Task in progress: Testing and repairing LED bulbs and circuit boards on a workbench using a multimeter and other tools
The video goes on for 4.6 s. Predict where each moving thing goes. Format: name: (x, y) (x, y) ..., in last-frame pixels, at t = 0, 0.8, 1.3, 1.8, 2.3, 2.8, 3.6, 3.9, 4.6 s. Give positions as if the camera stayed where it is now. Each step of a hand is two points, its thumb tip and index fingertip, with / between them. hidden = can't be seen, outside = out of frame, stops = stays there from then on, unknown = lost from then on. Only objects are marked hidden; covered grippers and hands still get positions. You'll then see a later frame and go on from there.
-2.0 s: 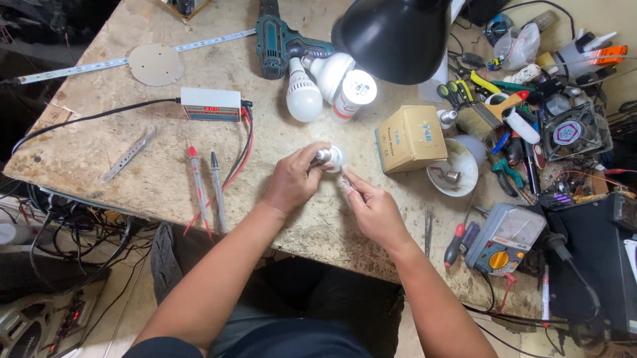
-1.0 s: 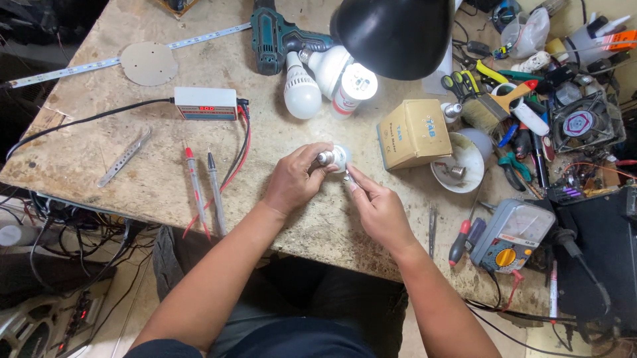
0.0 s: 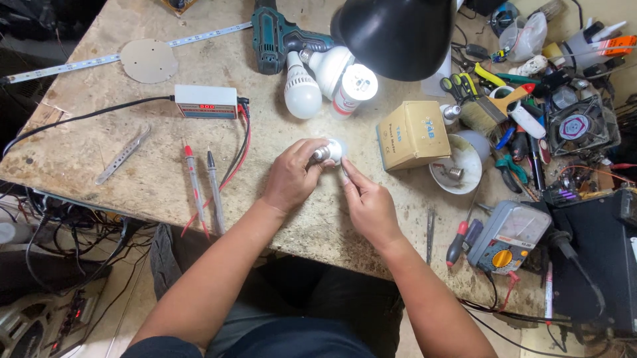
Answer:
small white LED bulb body: (327, 152) (323, 146) (314, 141) (317, 140) (320, 154) (317, 151) (309, 151) (310, 151) (307, 146)
frosted bulb dome: (339, 151) (330, 144) (323, 137) (326, 137) (342, 161) (348, 161) (352, 145) (345, 122) (345, 122)
thin silver craft knife: (344, 173) (335, 167) (330, 160) (334, 157) hidden hidden hidden (362, 159) (362, 159)
left hand: (332, 161)/(329, 144) (328, 155)/(321, 138) (324, 148)/(315, 128) (323, 150)/(317, 131) (321, 153)/(321, 145) (304, 141)/(314, 142) (295, 132)/(312, 150) (295, 131)/(312, 148) (292, 128)/(310, 144)
right hand: (348, 182)/(342, 158) (344, 172)/(339, 151) (336, 161)/(332, 141) (340, 165)/(334, 144) (328, 168)/(341, 134) (331, 170)/(353, 138) (338, 157)/(361, 128) (338, 185)/(347, 172) (328, 202)/(332, 192)

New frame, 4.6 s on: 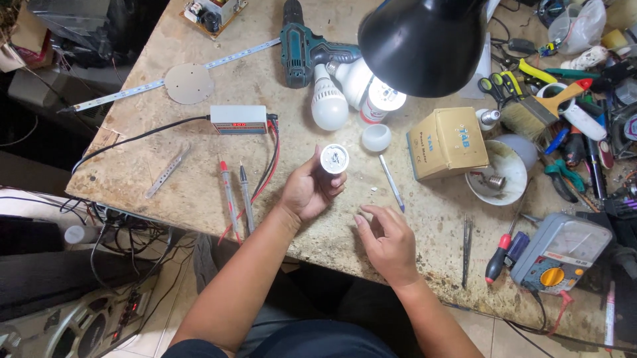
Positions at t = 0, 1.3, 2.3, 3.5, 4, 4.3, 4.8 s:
small white LED bulb body: (334, 159) (328, 163) (345, 152) (300, 137) (325, 159) (343, 170) (336, 162)
white bottle with red label: (372, 112) (372, 112) (372, 112) (329, 170) (327, 176) (326, 180) (322, 180)
larger white LED bulb body without dome: (386, 96) (386, 96) (386, 96) (343, 161) (393, 112) (388, 112) (382, 118)
left hand: (319, 142)/(338, 157) (320, 143)/(333, 160) (328, 154)/(338, 153) (310, 151)/(308, 138) (331, 169)/(317, 152) (344, 181)/(331, 163) (342, 179)/(324, 162)
right hand: (355, 216)/(360, 206) (355, 215)/(356, 209) (369, 194)/(383, 178) (323, 186)/(347, 138) (374, 124)/(408, 89) (368, 121)/(402, 96) (370, 125)/(394, 103)

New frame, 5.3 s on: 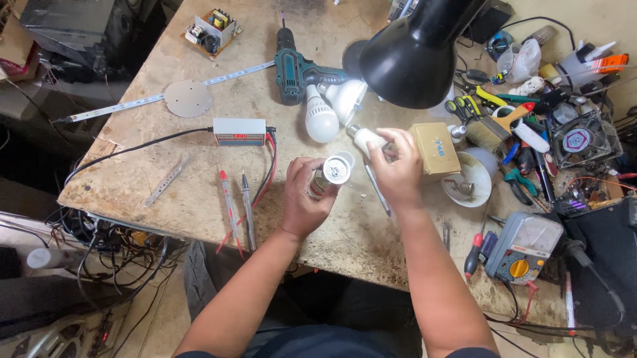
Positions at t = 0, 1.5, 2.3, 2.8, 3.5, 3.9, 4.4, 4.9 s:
small white LED bulb body: (336, 170) (345, 183) (357, 180) stops
white bottle with red label: (321, 184) (335, 192) (345, 192) (345, 192) (345, 192) (345, 192) (342, 193) (340, 194)
red-tipped test probe: (228, 201) (228, 201) (228, 201) (228, 201) (231, 192) (262, 201) (324, 203) (318, 184)
black-tipped test probe: (248, 210) (248, 210) (248, 210) (248, 210) (259, 201) (368, 229) (382, 172) (418, 175)
left hand: (338, 182)/(327, 165) (357, 199)/(342, 158) (371, 209)/(345, 163) (244, 206)/(222, 191) (233, 207)/(215, 189) (259, 196)/(262, 188) (327, 195)/(324, 174) (337, 178)/(335, 172)
right hand: (369, 147)/(376, 133) (342, 199)/(356, 168) (437, 261)/(443, 244) (312, 252)/(306, 240) (269, 227)/(265, 217) (362, 240)/(362, 233) (361, 188)/(376, 176) (413, 172)/(413, 148)

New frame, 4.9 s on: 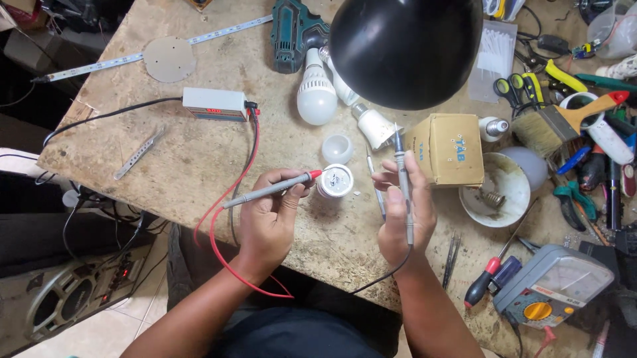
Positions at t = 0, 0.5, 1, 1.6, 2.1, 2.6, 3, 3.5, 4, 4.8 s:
red-tipped test probe: (273, 188) (281, 191) (274, 209) (274, 209) (274, 206) (250, 207) (249, 201) (246, 200) (250, 195) (244, 204)
black-tipped test probe: (405, 191) (396, 206) (394, 221) (398, 217) (396, 216) (425, 232) (626, 348) outside outside (596, 135)
white magnifying glass: (594, 125) (594, 125) (594, 125) (594, 125) (594, 125) (594, 125) (594, 125) (594, 125) (594, 125) (612, 152)
left hand: (296, 184)/(298, 175) (306, 185)/(307, 179) (293, 201)/(296, 195) (295, 201)/(296, 195) (295, 197)/(296, 190) (270, 197)/(268, 188) stops
right hand: (393, 191)/(402, 156) (368, 189)/(372, 187) (361, 202)/(364, 202) (369, 198)/(372, 200) (369, 195)/(372, 198) (403, 205)/(410, 204) (634, 315)/outside outside outside (591, 146)/(624, 123)

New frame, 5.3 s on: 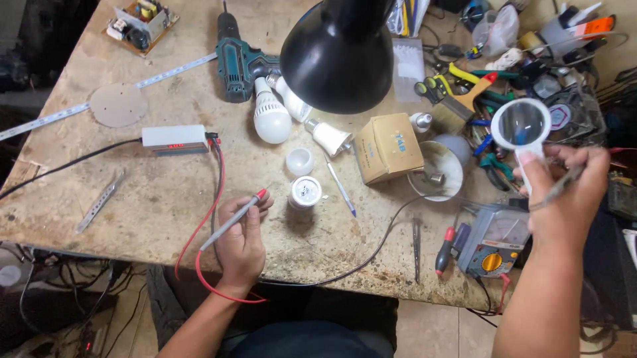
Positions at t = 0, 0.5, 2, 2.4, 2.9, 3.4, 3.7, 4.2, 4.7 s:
red-tipped test probe: (234, 220) (247, 224) (273, 206) stops
black-tipped test probe: (559, 186) (363, 238) (367, 246) (367, 247) (364, 249) (363, 251) (361, 251) (360, 250) (365, 252)
white magnifying glass: (524, 137) (318, 210) (325, 218) (325, 221) (321, 224) (320, 225) (318, 225) (316, 222) (322, 222)
left hand: (252, 209)/(251, 201) (258, 207)/(262, 197) (312, 211)/(284, 188) stops
right hand: (522, 156)/(565, 159) (326, 236)/(356, 231) (329, 244)/(362, 236) (329, 246)/(362, 239) (326, 249)/(359, 241) (324, 249)/(358, 243) (323, 249)/(356, 242) (323, 247)/(355, 242) (329, 249)/(359, 243)

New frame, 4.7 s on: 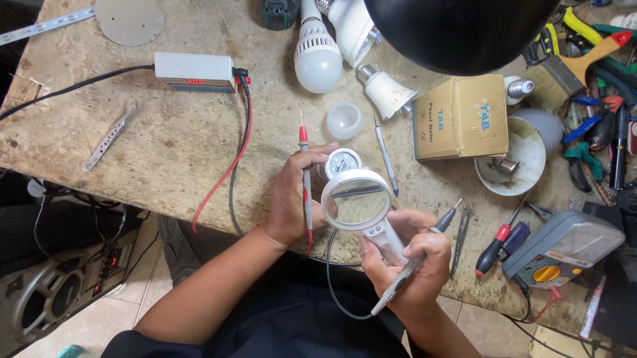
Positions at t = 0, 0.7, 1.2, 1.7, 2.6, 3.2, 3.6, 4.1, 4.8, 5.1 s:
red-tipped test probe: (307, 180) (302, 179) (268, 221) (276, 204) (279, 197) (281, 199) (280, 200) (317, 276) (397, 242) (450, 224)
black-tipped test probe: (414, 262) (445, 257) (435, 241) (402, 192) (396, 195) (393, 197) (393, 198) (344, 296) (261, 231) (274, 213)
white magnifying glass: (363, 211) (431, 225) (431, 240) (430, 266) stops
left hand: (352, 195)/(324, 159) (350, 193)/(317, 156) (284, 212)/(289, 174) (300, 192)/(298, 177) (303, 185)/(304, 175) (305, 187)/(307, 177) (304, 190)/(305, 179) (310, 268)/(311, 258) (298, 208)/(287, 206) (299, 196)/(294, 186)
right hand: (367, 245)/(409, 250) (424, 235)/(447, 246) (419, 214)/(415, 185) (360, 175)/(369, 168) (358, 177)/(365, 168) (358, 178)/(363, 170) (360, 180)/(365, 170) (318, 271)/(322, 258) (387, 230)/(392, 219) (436, 212)/(428, 192)

